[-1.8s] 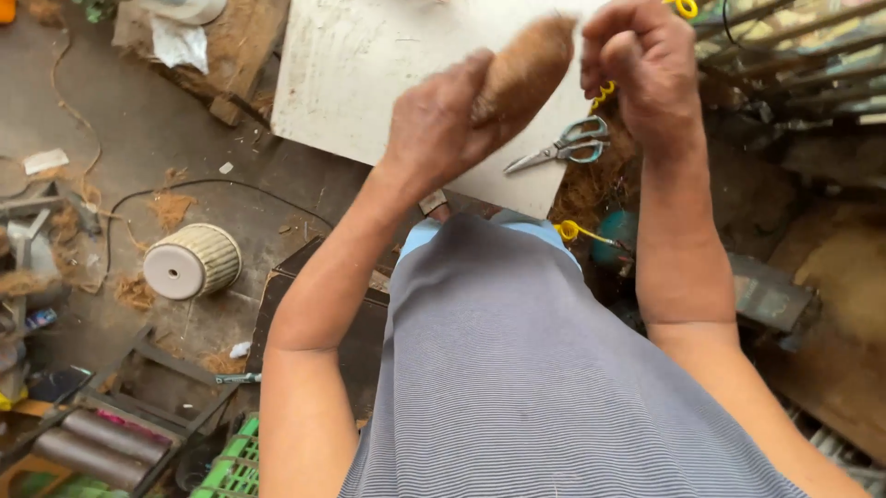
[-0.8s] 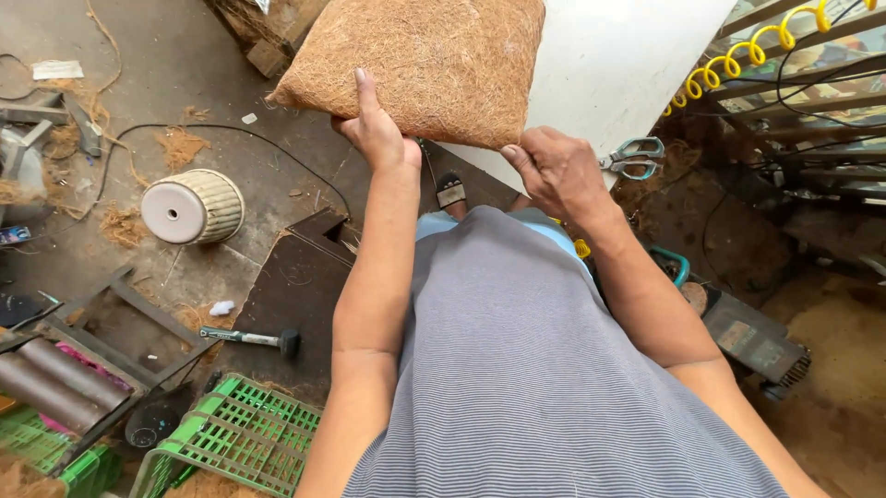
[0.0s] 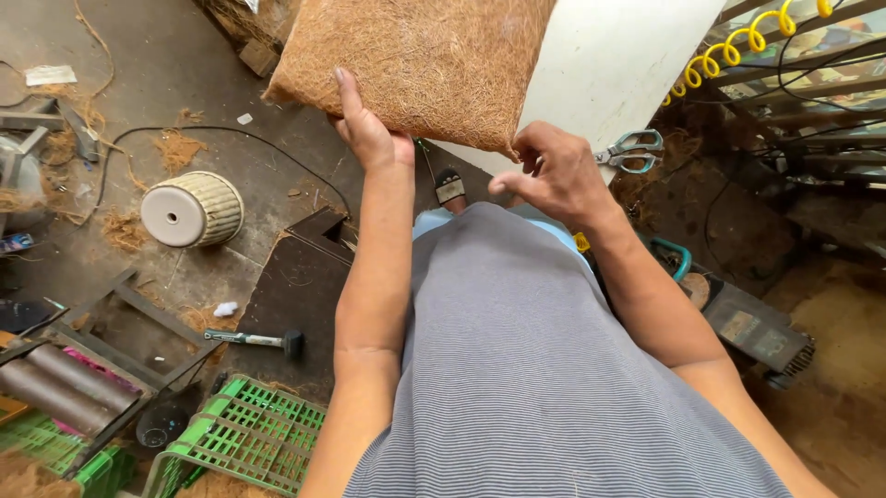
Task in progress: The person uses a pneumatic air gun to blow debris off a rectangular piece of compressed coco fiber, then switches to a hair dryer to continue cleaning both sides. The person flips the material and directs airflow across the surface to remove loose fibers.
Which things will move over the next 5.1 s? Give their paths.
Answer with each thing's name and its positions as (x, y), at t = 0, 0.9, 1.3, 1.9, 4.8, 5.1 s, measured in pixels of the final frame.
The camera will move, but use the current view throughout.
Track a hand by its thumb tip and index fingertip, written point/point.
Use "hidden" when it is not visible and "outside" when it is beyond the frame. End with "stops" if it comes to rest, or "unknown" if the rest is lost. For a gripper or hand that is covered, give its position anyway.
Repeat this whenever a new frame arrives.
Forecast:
brown coco fiber pouch: (415, 62) (349, 35) (402, 28) (407, 74) outside outside
left hand: (344, 65)/(345, 84) (267, 59)/(285, 19) (262, 14)/outside (251, 24)/outside outside outside
right hand: (487, 185)/(521, 159) (495, 125)/(480, 157) (542, 124)/(514, 98) (554, 232)/(603, 56) unknown

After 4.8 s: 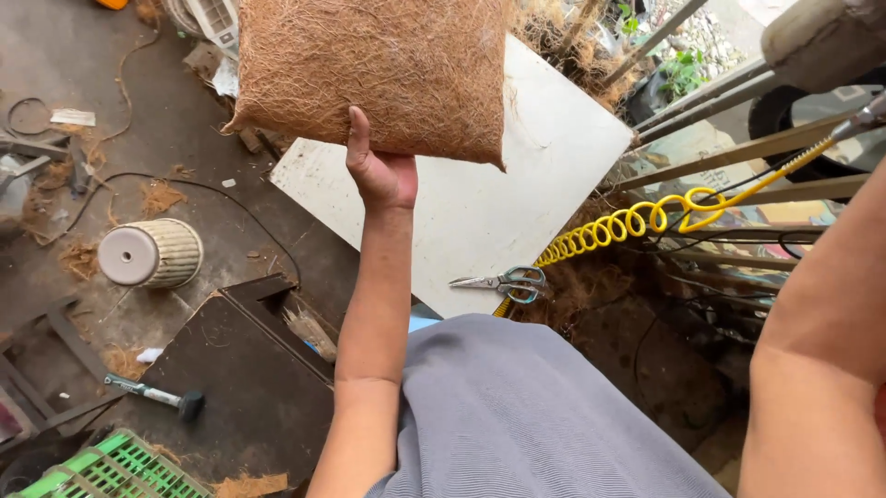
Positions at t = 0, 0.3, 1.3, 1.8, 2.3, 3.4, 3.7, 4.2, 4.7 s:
brown coco fiber pouch: (371, 69) (349, 54) (400, 66) (428, 92) (405, 97) (422, 233) (424, 232) (374, 177) (362, 151)
metal pneumatic spray gun: hidden hidden (617, 213) (614, 212) (597, 245) (580, 261) (546, 261) (534, 251) (512, 246)
left hand: (347, 105)/(354, 81) (338, 84)/(335, 53) (388, 82)/(388, 50) (428, 113)/(415, 81) (385, 113)/(390, 90) (381, 289)/(373, 263) (350, 254)/(348, 259) (350, 201)/(320, 161) (366, 176)/(390, 152)

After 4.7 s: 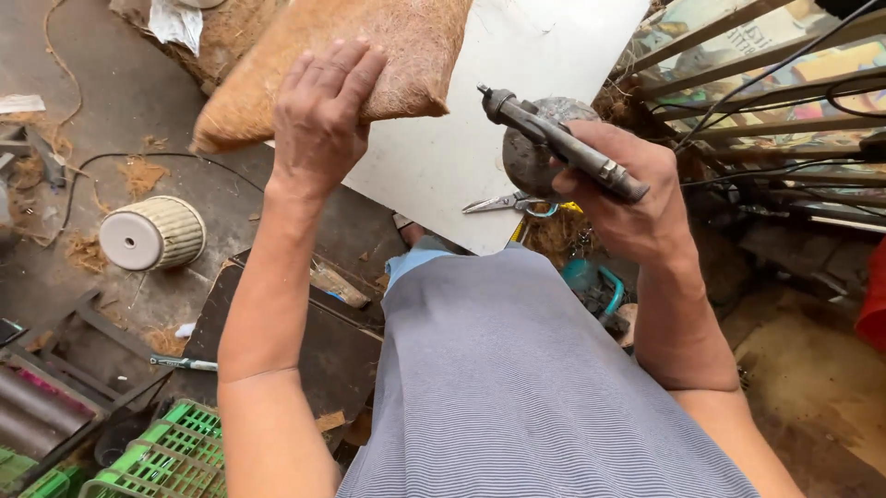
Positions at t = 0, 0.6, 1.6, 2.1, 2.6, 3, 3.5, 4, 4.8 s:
brown coco fiber pouch: (346, 58) (383, 54) (398, 74) (416, 80) (419, 77) (362, 65) (373, 46) (395, 29) (424, 92)
metal pneumatic spray gun: (551, 141) (568, 123) (628, 78) (615, 82) (609, 86) (612, 109) (614, 104) (582, 142) (644, 113)
left hand: (358, 91)/(381, 52) (363, 92)/(365, 53) (348, 109)/(334, 83) (360, 112)/(343, 85) (356, 113)/(338, 97) (288, 66)/(285, 44) (314, 48)/(315, 33) (333, 20)/(334, 10) (344, 91)/(351, 74)
right hand: (552, 173)/(553, 142) (562, 134)/(570, 122) (630, 83)/(632, 86) (614, 88)/(629, 102) (604, 94)/(616, 103) (607, 115)/(613, 133) (613, 112)/(610, 123) (578, 153)/(580, 133) (646, 124)/(639, 134)

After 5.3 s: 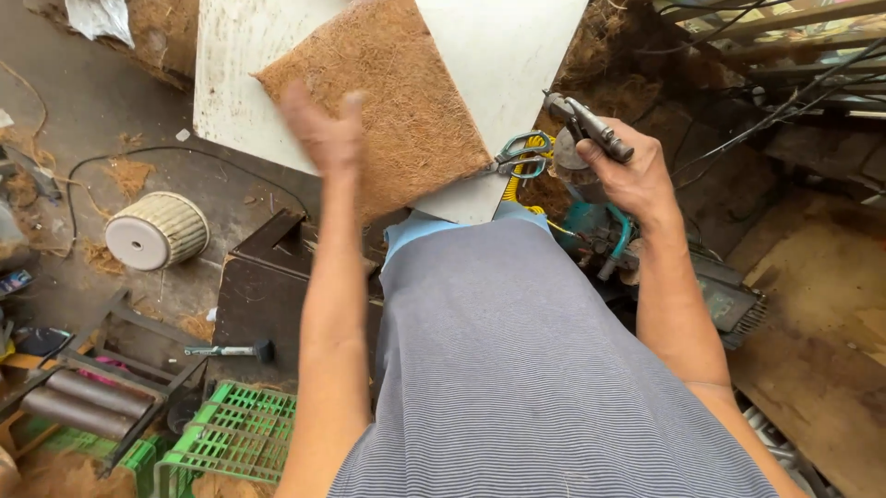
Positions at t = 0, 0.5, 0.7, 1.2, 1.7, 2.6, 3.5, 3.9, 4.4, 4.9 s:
brown coco fiber pouch: (381, 108) (371, 108) (380, 97) (387, 99) (382, 99) (477, 77) (489, 77) (487, 86) (386, 113) (373, 146)
metal pneumatic spray gun: (581, 134) (568, 143) (559, 144) (515, 124) (497, 49) (572, 73) (596, 156) (578, 150) (550, 104) (519, 120)
left hand: (350, 93)/(295, 82) (422, 103)/(413, 64) (393, 95)/(366, 63) (395, 96)/(376, 53) (384, 92)/(373, 43) (430, 99)/(420, 61) (473, 85)/(474, 48) (471, 82)/(467, 46) (398, 156)/(360, 141) (359, 178)/(352, 145)
right hand: (577, 143)/(580, 126) (561, 160)/(562, 140) (551, 166)/(553, 139) (498, 142)/(514, 131) (482, 65)/(495, 69) (540, 107)/(561, 62) (583, 180)/(590, 161) (559, 171)/(576, 154) (537, 157)/(562, 81) (498, 156)/(523, 110)

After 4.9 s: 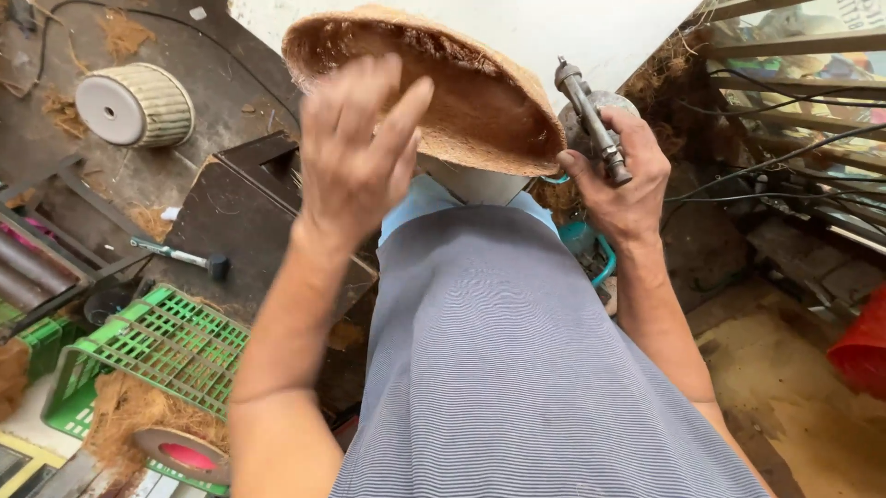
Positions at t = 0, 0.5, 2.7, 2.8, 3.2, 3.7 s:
brown coco fiber pouch: (436, 94) (451, 97) (629, 82) (629, 84) (631, 92) (628, 93)
metal pneumatic spray gun: (592, 122) (647, 139) hidden (787, 106) (760, 190) (757, 202)
left hand: (414, 122)/(426, 84) (381, 67)/(386, 61) (678, 45)/(659, 56) (684, 48)/(661, 60) (692, 46)/(657, 79) (690, 46)/(654, 78)
right hand: (559, 150)/(600, 113) (643, 162)/(661, 127) unknown

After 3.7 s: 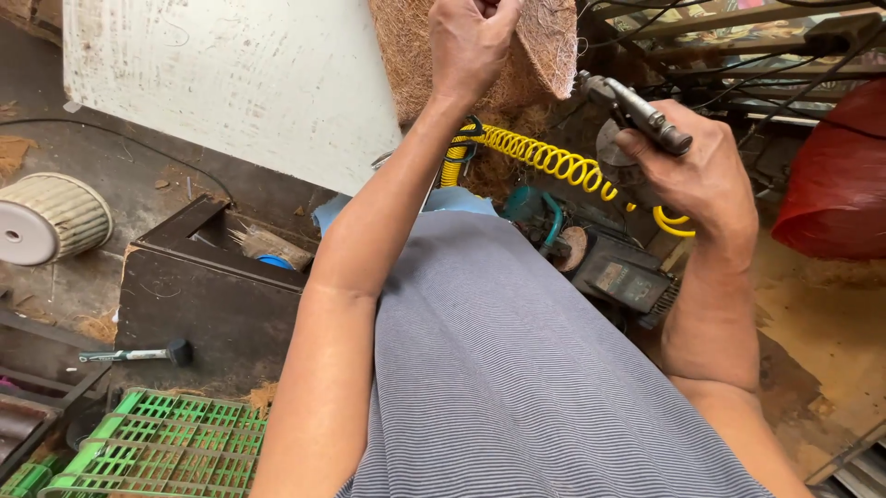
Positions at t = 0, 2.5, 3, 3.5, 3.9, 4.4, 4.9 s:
brown coco fiber pouch: (478, 55) (385, 90) (405, 52) (391, 26) (367, 13) (339, 17) (138, 98)
metal pneumatic spray gun: (630, 122) hidden hidden hidden hidden hidden outside
black hair dryer: hidden hidden hidden outside (501, 9) (426, 60) (243, 126)
left hand: outside/(494, 33) (304, 56)/(321, 39) (366, 35)/outside outside outside (287, 4)/outside (57, 120)/(54, 74)
right hand: (620, 135)/(631, 133) outside unknown

